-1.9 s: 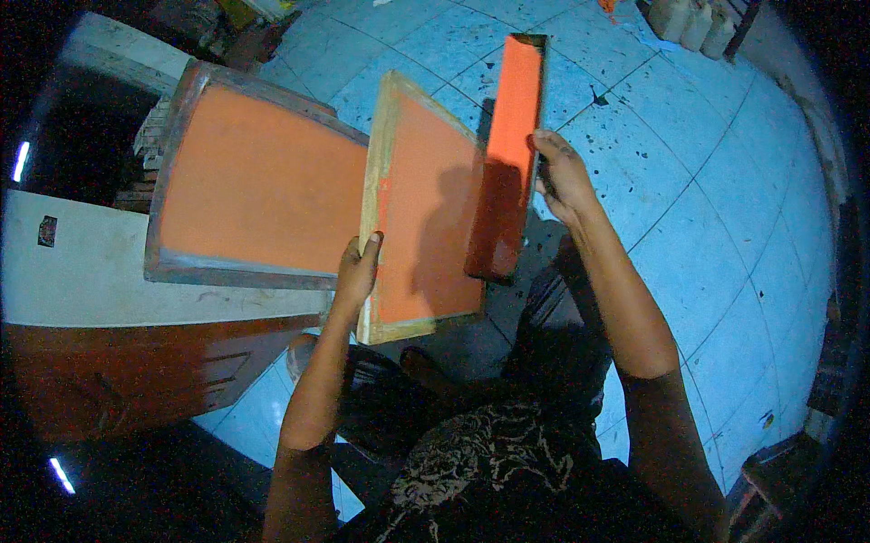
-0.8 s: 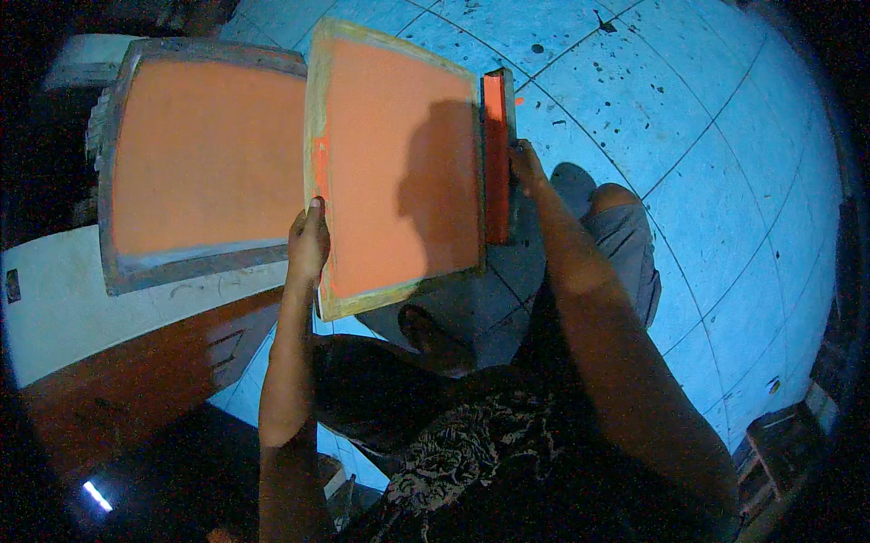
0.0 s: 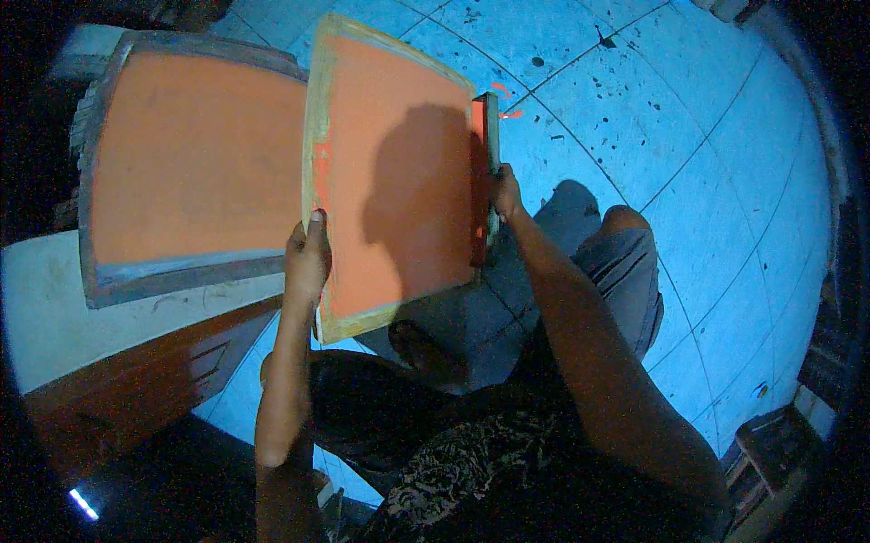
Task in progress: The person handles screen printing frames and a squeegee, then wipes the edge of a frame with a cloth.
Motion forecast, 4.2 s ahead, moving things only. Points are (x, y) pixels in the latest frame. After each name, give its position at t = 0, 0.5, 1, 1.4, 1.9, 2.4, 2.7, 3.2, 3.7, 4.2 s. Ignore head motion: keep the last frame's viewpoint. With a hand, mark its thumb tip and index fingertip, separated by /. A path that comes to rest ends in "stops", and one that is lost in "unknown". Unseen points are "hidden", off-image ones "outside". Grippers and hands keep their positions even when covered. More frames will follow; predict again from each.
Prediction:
light wooden screen frame with orange mesh: (398, 176) (401, 175) (409, 176) (409, 176) (399, 175) (392, 176) (401, 179) (390, 183) (360, 183) (272, 152)
long scoop coater squeegee with orange emulsion: (484, 179) (473, 171) (432, 134) (422, 122) (510, 138) (480, 171) (459, 161) (401, 135) (547, 120) (512, 177)
left hand: (317, 211)/(326, 233) (324, 218)/(352, 207) (377, 218)/(372, 220) (374, 222)/(376, 229) (309, 218)/(319, 234) (318, 223)/(335, 237) (359, 231)/(359, 229) (358, 229)/(359, 230) (277, 219)/(298, 219) (188, 248)/(203, 236)
right hand: (491, 173)/(491, 170) (474, 160)/(478, 157) (443, 112)/(439, 106) (439, 81)/(444, 98) (521, 126)/(522, 128) (478, 163)/(485, 162) (461, 149)/(467, 145) (424, 90)/(419, 100) (575, 109)/(569, 105) (529, 169)/(520, 168)

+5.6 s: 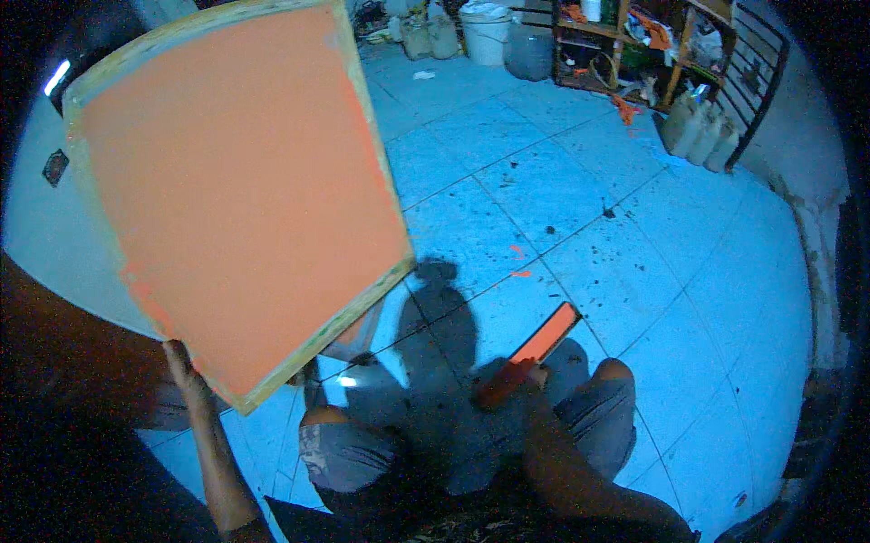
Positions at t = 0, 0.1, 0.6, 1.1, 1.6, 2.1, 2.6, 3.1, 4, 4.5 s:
light wooden screen frame with orange mesh: (245, 190) (246, 195) (295, 164) (163, 60) hidden hidden hidden hidden outside (400, 57)
long scoop coater squeegee with orange emulsion: (530, 356) (529, 356) (526, 383) stops
left hand: (169, 346)/(169, 330) (171, 346)/(170, 331) (199, 312)/(220, 287) unknown
right hand: (541, 360)/(534, 356) (540, 361)/(534, 357) (585, 179)/(581, 173) unknown

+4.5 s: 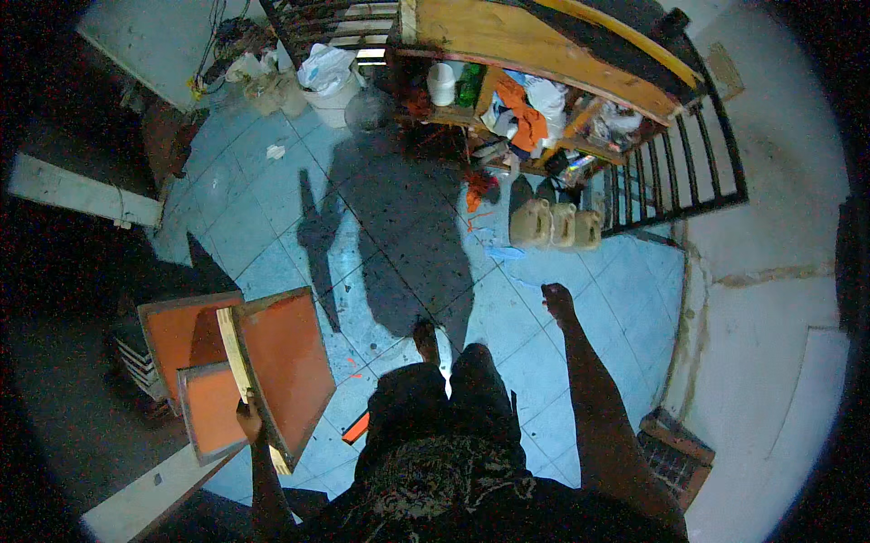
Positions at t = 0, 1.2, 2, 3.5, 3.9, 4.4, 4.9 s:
light wooden screen frame with orange mesh: (283, 372) (336, 359) (335, 264) (358, 237) stops
crumpled orange rag: (412, 105) (436, 87) (512, 155) (401, 228) (398, 225) (390, 220) (379, 212)
left hand: (249, 396)/(250, 398) (324, 431)/(315, 433) (298, 286)/(299, 294) (332, 255)/(324, 262) (338, 251)/(327, 260) (341, 247)/(329, 254) (338, 244)/(332, 252)
right hand: (536, 293)/(541, 292) (439, 86)/(436, 78) (533, 146)/(518, 146) (395, 217)/(394, 222) (393, 215)/(391, 217) (386, 209)/(382, 212) (378, 192)/(371, 196)

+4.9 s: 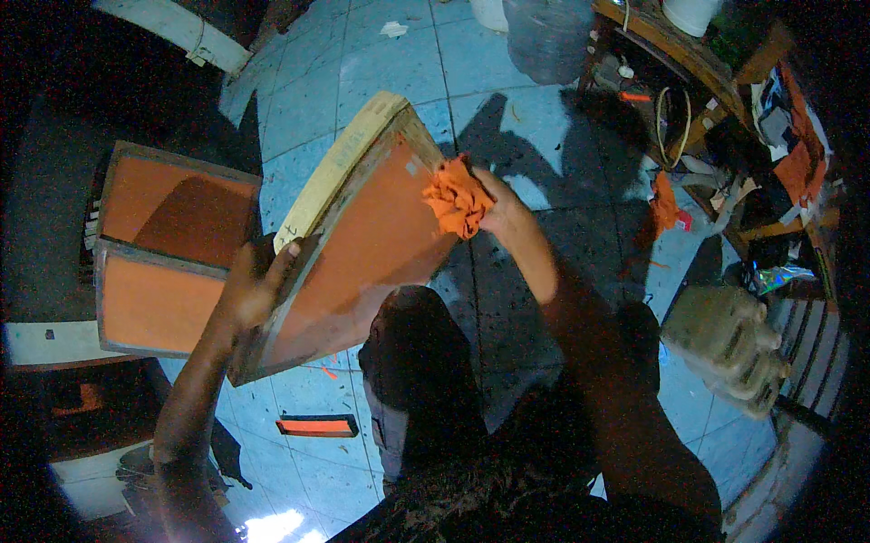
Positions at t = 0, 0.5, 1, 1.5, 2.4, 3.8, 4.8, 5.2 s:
light wooden screen frame with orange mesh: (356, 244) (356, 244) (346, 239) (341, 238) (347, 244) (336, 232) stops
crumpled orange rag: (457, 198) (546, 175) (467, 192) (454, 188) (540, 184) stops
long tattered orange rag: (662, 204) (662, 204) (662, 204) (662, 204) (662, 204) (494, 201) (448, 197) (436, 181)
left hand: (295, 241)/(290, 246) (279, 231)/(279, 238) (260, 237)/(266, 242) (258, 234)/(264, 243) (234, 233)/(246, 243) (239, 230)/(246, 233) (247, 233)/(247, 234) (249, 231)/(246, 231)
right hand: (473, 159)/(458, 160) (560, 162)/(551, 153) (466, 188)/(463, 185) (457, 195)/(461, 187) (625, 179)/(631, 182) (482, 183)/(484, 185) (439, 204)/(442, 188) (426, 185)/(431, 170)

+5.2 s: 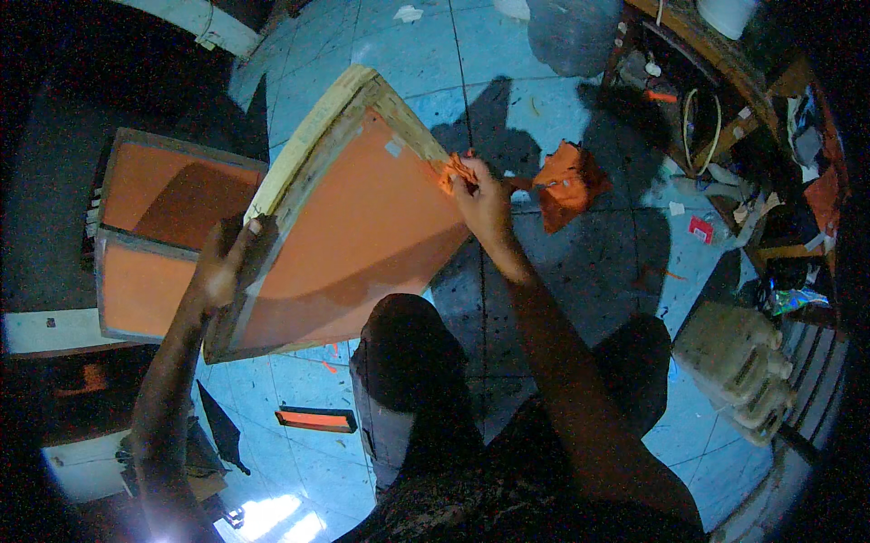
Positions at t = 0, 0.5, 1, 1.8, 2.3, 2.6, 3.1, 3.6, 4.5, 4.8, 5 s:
light wooden screen frame with orange mesh: (347, 225) (345, 225) (351, 227) (357, 231) (331, 239) (346, 262) (342, 281) (343, 277) (331, 285) stops
long tattered orange rag: (465, 174) (459, 168) (479, 175) (499, 175) (575, 254) (532, 368) (403, 363) (411, 358) (411, 358) (387, 368) (372, 367)
left hand: (252, 223)/(250, 221) (244, 224)/(248, 226) (232, 223)/(245, 224) (229, 212)/(242, 226) (266, 202)/(268, 213) (278, 242)/(281, 245) (275, 239)/(274, 254) (255, 233)/(262, 243) (267, 237)/(266, 230) (285, 248)/(279, 247) (292, 245)/(283, 253)
right hand: (454, 178)/(460, 161) (453, 179)/(456, 163) (466, 187)/(467, 175) (492, 204)/(495, 202) (593, 284)/(597, 279) (521, 358)/(517, 359) (366, 372)/(366, 365) (383, 350)/(391, 346) (373, 355)/(375, 352) (343, 365)/(347, 363) (327, 365)/(327, 365)

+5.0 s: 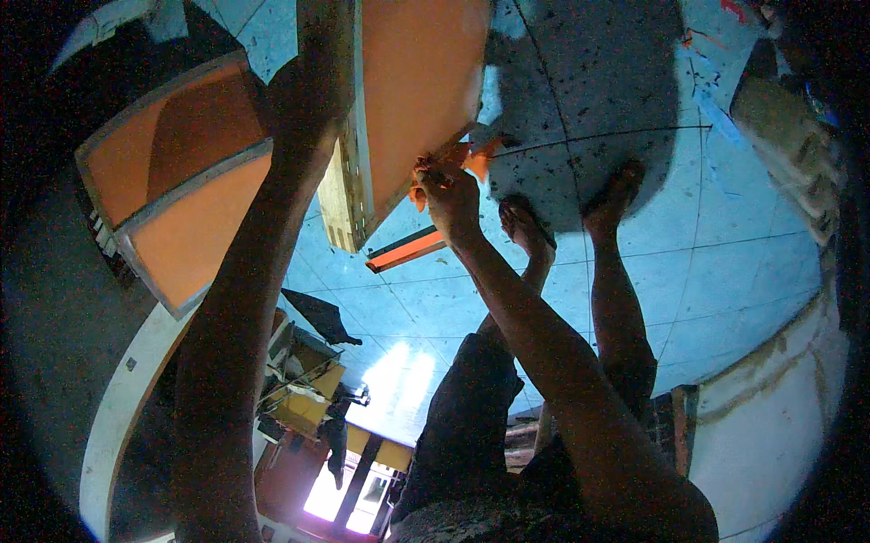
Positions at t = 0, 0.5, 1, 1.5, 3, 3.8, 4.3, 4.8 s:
light wooden screen frame with orange mesh: (405, 79) (379, 71) (371, 83) (391, 77) (230, 470) (226, 466) (208, 413) (169, 400)
long tattered orange rag: (451, 166) (480, 208) (520, 135) (465, 159) (694, 103) stops
left hand: (338, 59)/(326, 78) (273, 73)/(290, 73) (295, 74)/(282, 79) (277, 98)/(281, 105) (295, 482)/(290, 467) (224, 482)/(228, 464) (228, 435)/(235, 420) (212, 427)/(213, 407)
right hand: (418, 171)/(416, 172) (506, 215)/(501, 213) (494, 115)/(493, 115) (455, 166)/(455, 167) (337, 524)/(308, 491) (239, 469)/(225, 442) (327, 423)/(318, 404) (316, 398)/(312, 375)

